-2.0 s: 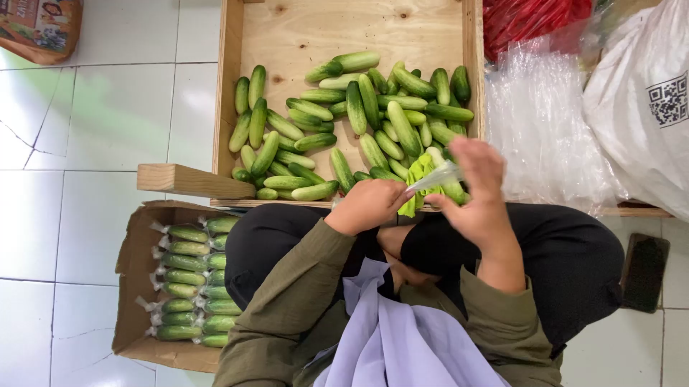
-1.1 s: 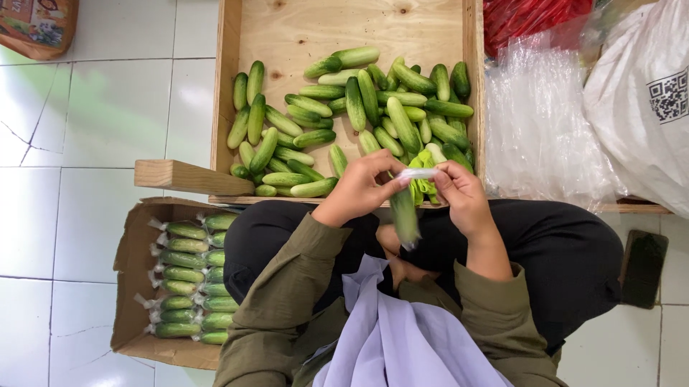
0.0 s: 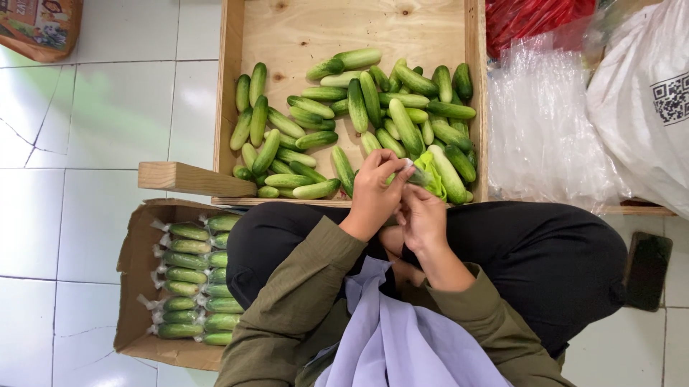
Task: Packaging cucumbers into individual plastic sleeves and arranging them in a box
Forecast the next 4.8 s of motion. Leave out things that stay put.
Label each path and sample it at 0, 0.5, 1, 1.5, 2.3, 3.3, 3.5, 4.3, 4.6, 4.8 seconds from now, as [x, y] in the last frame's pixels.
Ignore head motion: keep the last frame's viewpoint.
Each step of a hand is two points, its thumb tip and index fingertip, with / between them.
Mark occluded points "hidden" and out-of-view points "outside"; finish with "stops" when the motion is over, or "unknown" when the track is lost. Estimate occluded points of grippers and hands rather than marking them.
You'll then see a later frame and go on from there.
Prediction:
cucumber in knotted plastic sleeve: [422, 180] [424, 175] [424, 172] [417, 180] [407, 193] [405, 202] [402, 206] [392, 213] [399, 212] [391, 192]
left hand: [411, 168]/[407, 164] [405, 165]/[401, 161] [408, 170]/[407, 164] [426, 178]/[423, 175] [411, 182]/[408, 178] [418, 172]/[418, 163] [419, 174]/[421, 163] [426, 174]/[423, 176] [420, 166]/[420, 171] [365, 136]/[389, 144]
right hand: [398, 187]/[398, 188] [401, 185]/[400, 177] [400, 177]/[400, 183] [432, 170]/[430, 178] [418, 171]/[409, 161] [425, 170]/[424, 160] [423, 173]/[422, 167] [433, 166]/[433, 172] [448, 162]/[439, 167] [418, 179]/[387, 182]

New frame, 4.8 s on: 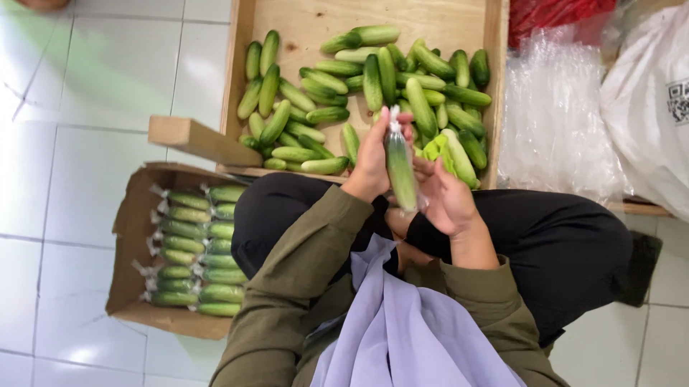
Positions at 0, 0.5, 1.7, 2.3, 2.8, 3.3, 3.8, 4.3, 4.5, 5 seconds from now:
cucumber in knotted plastic sleeve: [401, 172] [385, 159] [246, 174] [250, 177] [231, 180] [228, 185] hidden hidden hidden hidden
lime green cloth: [439, 154] [439, 154] [439, 154] [439, 154] [439, 154] [439, 154] [423, 153] [422, 152] [424, 153] [417, 152]
left hand: [387, 108]/[410, 118] [318, 139]/[333, 124] [254, 209]/[226, 197] [258, 206]/[237, 193] [253, 198]/[247, 186] [251, 202]/[247, 187] [225, 181]/[227, 169] [327, 101]/[328, 97] [321, 113]/[318, 107] [328, 109]/[327, 105]
right hand: [439, 155]/[407, 156] [348, 203]/[355, 174] [226, 197]/[231, 184] [238, 209]/[246, 200] [221, 201]/[224, 182] [214, 250]/[204, 255] [398, 170]/[412, 151] [392, 173]/[424, 148] [388, 175]/[414, 151] [397, 172]/[416, 151]

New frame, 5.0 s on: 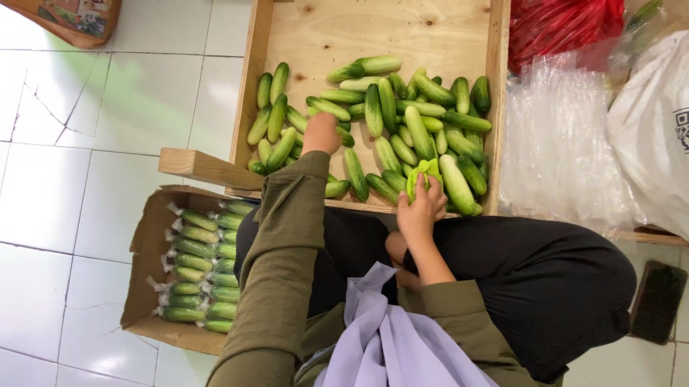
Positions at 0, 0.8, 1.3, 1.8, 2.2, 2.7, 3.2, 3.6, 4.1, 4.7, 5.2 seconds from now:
lime green cloth: [423, 175] [409, 185] [401, 205] [413, 202] [413, 198] [426, 202] [427, 196] [410, 199] [413, 188] [420, 190] [423, 185]
green cucumber with pale end: [341, 135] [400, 177] [407, 173] [407, 173] [409, 184] [421, 192] [421, 191] [410, 169] [406, 167] [406, 171] [410, 178]
left hand: [334, 133]/[334, 129] [406, 180]/[401, 172] [413, 167]/[415, 160] [415, 167]/[399, 179] [416, 168]/[413, 184] [431, 199]/[421, 188] [426, 200]/[416, 184] [405, 159]/[409, 158] [404, 161]/[408, 152] [417, 167]/[400, 166] [408, 163]/[410, 162]
right hand: [401, 195]/[420, 175] [398, 185]/[416, 161] [401, 187]/[397, 188] [425, 183]/[417, 181] [417, 192]/[431, 166] [445, 171]/[434, 183] [441, 166]/[433, 182] [422, 171]/[401, 174] [406, 187]/[397, 192] [402, 194]/[415, 177] [416, 185]/[420, 174]

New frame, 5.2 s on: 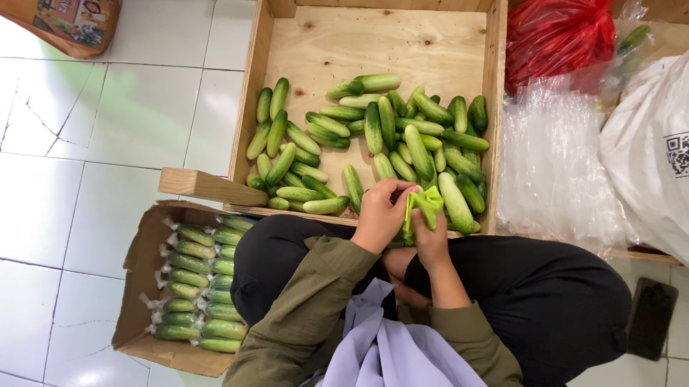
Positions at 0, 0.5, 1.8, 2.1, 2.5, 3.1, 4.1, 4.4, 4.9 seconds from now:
lime green cloth: [424, 206] [443, 202] [440, 217] [428, 214] [451, 208] [424, 207] [411, 225] [414, 231] [413, 225]
green cucumber with pale end: [412, 200] [426, 218] [391, 192] [427, 200] [427, 213] [416, 193] [415, 195] stops
left hand: [412, 187]/[414, 185] [423, 206]/[425, 206] [379, 175]/[399, 173] [411, 190]/[422, 195] [434, 212]/[428, 204] [413, 185]/[420, 182] [420, 195]/[416, 180] [426, 204]/[409, 191] [425, 197]/[412, 190]
right hand: [418, 206]/[421, 195] [446, 194]/[440, 194] [463, 229]/[455, 201] [425, 216]/[453, 184] [461, 197]/[445, 198] [417, 204]/[415, 196] [410, 209]/[405, 205] [432, 210]/[416, 201] [401, 224]/[414, 190]

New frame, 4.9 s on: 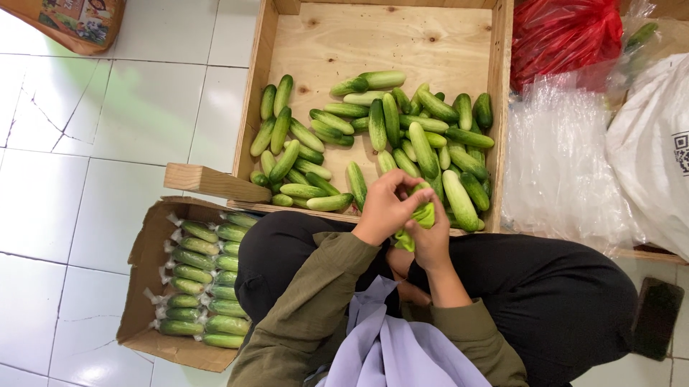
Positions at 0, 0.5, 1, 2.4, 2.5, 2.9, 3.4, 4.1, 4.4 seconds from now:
lime green cloth: [418, 221] [413, 227] [415, 227] [436, 216] [438, 216] [436, 214] [435, 218] [416, 230] [429, 227]
green cucumber with pale end: [421, 196] [412, 185] [422, 202] [421, 230] [421, 231] [424, 222] [429, 215] [413, 191] [424, 200]
left hand: [431, 193]/[417, 186] [411, 172]/[410, 159] [432, 199]/[426, 192] [433, 207]/[422, 202] [433, 207]/[422, 210] [429, 209]/[423, 217] [418, 228]/[435, 179] [419, 208]/[409, 178] [432, 217]/[419, 188]
right hand: [406, 220]/[419, 186] [406, 213]/[405, 201] [404, 214]/[413, 200] [446, 195]/[444, 201] [448, 193]/[445, 206] [453, 191]/[459, 182] [431, 191]/[433, 199] [417, 210]/[436, 196] [425, 222]/[440, 191]

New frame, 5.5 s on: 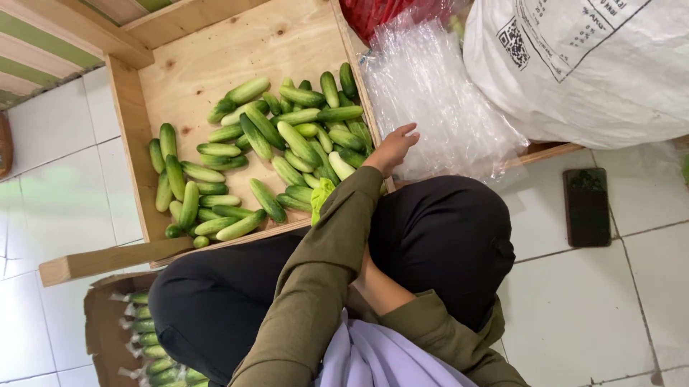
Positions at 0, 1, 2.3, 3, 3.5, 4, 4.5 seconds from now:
green cucumber with pale end: hidden [346, 231] [220, 199] [241, 229] [240, 238] [242, 243] [225, 250]
clear plastic sleeve: hidden [339, 146] [220, 210] [224, 209] [218, 219] [230, 256] [235, 249]
left hand: [418, 134]/[415, 125] [315, 190]/[310, 167] [228, 225]/[217, 225] [223, 219]/[198, 215] [220, 233]/[204, 217] [259, 265]/[249, 230] [248, 264]/[240, 245]
right hand: [352, 221]/[359, 207] [348, 212]/[351, 203] [230, 234]/[249, 193] [244, 251]/[265, 211] [240, 256]/[260, 219] [219, 263]/[240, 226] [239, 250]/[246, 237]

